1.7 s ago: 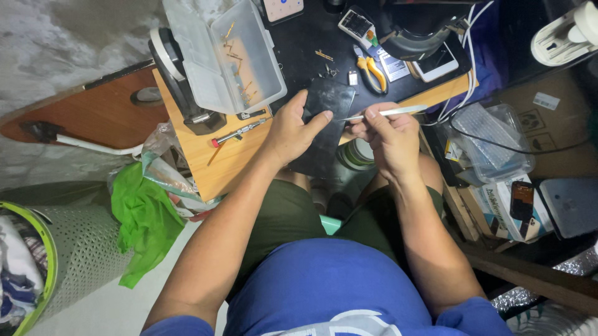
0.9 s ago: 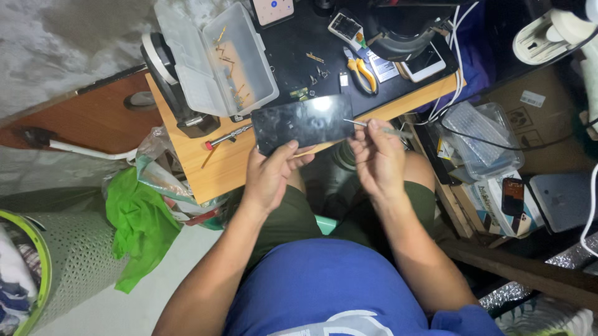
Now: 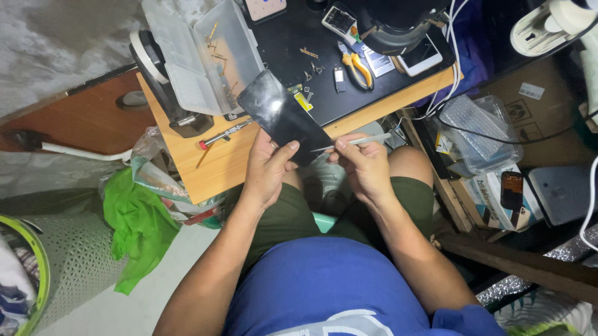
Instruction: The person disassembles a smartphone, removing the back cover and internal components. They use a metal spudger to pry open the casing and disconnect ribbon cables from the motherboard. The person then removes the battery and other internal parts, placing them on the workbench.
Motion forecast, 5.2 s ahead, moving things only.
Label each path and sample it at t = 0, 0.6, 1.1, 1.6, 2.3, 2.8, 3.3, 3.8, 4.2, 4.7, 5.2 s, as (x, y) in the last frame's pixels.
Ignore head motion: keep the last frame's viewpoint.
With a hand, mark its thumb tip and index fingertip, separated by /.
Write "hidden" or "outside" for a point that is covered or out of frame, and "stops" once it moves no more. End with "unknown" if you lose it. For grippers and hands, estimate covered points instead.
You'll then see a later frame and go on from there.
black phone screen panel: (284, 118) (288, 115) (289, 118) (287, 114) (219, 184) (110, 248) (123, 243) hidden hidden hidden hidden
metal tweezers: (355, 142) (360, 137) (343, 147) (328, 151) (347, 142) (378, 178) (393, 172) (384, 182) (382, 182) (350, 116) hidden
small circuit board with white-framed display: (343, 25) (343, 25) (343, 25) (343, 25) (343, 25) (343, 25) (343, 25) (343, 25) (343, 25) (343, 25) (346, 50)
green plastic bag: (137, 222) (137, 222) (137, 222) (137, 222) (137, 222) (137, 222) (137, 222) (133, 218) (117, 216) (106, 201) (135, 208)
left hand: (296, 143)/(288, 120) (298, 145)/(289, 118) (296, 152)/(279, 117) (293, 154)/(264, 124) (212, 226)/(204, 184) (112, 254)/(102, 249) (124, 236)/(117, 236) (140, 248)/(128, 254) (141, 228)/(112, 229) (156, 223)/(140, 216) (152, 245)/(144, 239)
right hand: (342, 144)/(338, 142) (345, 139)/(341, 139) (330, 146)/(329, 145) (316, 153)/(316, 158) (371, 146)/(371, 165) (380, 160)/(374, 170) (380, 170)/(377, 172) (376, 183)/(372, 187) (374, 184)/(370, 187) (343, 124)/(343, 117) (351, 64)/(357, 42)

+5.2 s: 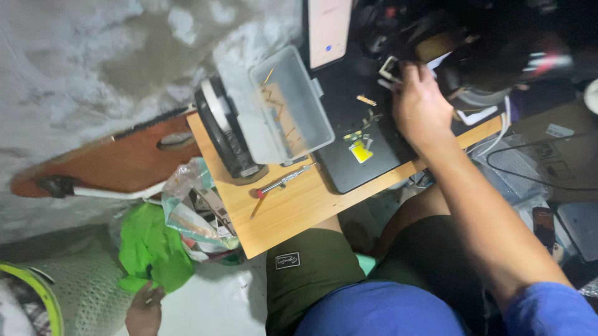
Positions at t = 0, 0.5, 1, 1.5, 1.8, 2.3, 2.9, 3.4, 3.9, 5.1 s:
metal tweezers: hidden hidden hidden (419, 151) (420, 152) (436, 152) (413, 139) (404, 141) (415, 138) (417, 159)
small circuit board with white-framed display: (393, 72) (342, 133) (361, 142) (361, 131) (362, 133) (368, 139) (371, 138) (367, 143) (371, 138) (370, 135)
left hand: (163, 283)/(152, 276) (227, 319)/(234, 297) (353, 156)/(350, 124) (361, 147)/(355, 124) (364, 149)/(362, 119) (371, 154)/(376, 127) (374, 150)/(374, 108) (374, 155)/(375, 115) (369, 152)/(370, 115) (366, 146)/(365, 111)
right hand: (399, 87)/(406, 64) (356, 147)/(353, 129) (389, 161)/(399, 135) (440, 132)/(412, 143) (400, 146)/(399, 140) (414, 145)/(416, 142) (384, 150)/(383, 136) (385, 147)/(377, 139) (384, 149)/(383, 139) (378, 163)/(384, 154)

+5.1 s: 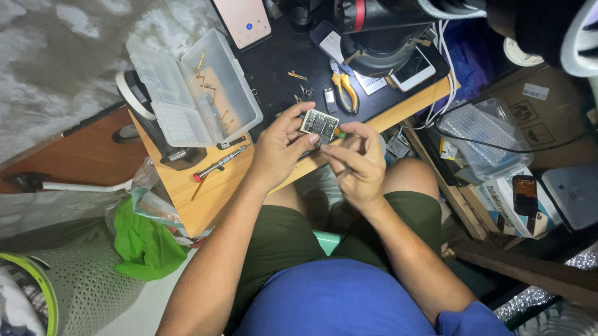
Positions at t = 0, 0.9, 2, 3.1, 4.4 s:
metal tweezers: (363, 147) (377, 145) (364, 139) (378, 136) (381, 146)
right hand: (326, 153)/(328, 144) (353, 145)/(355, 137) (356, 135)/(353, 130) (367, 136)/(367, 128) (360, 143)/(360, 134)

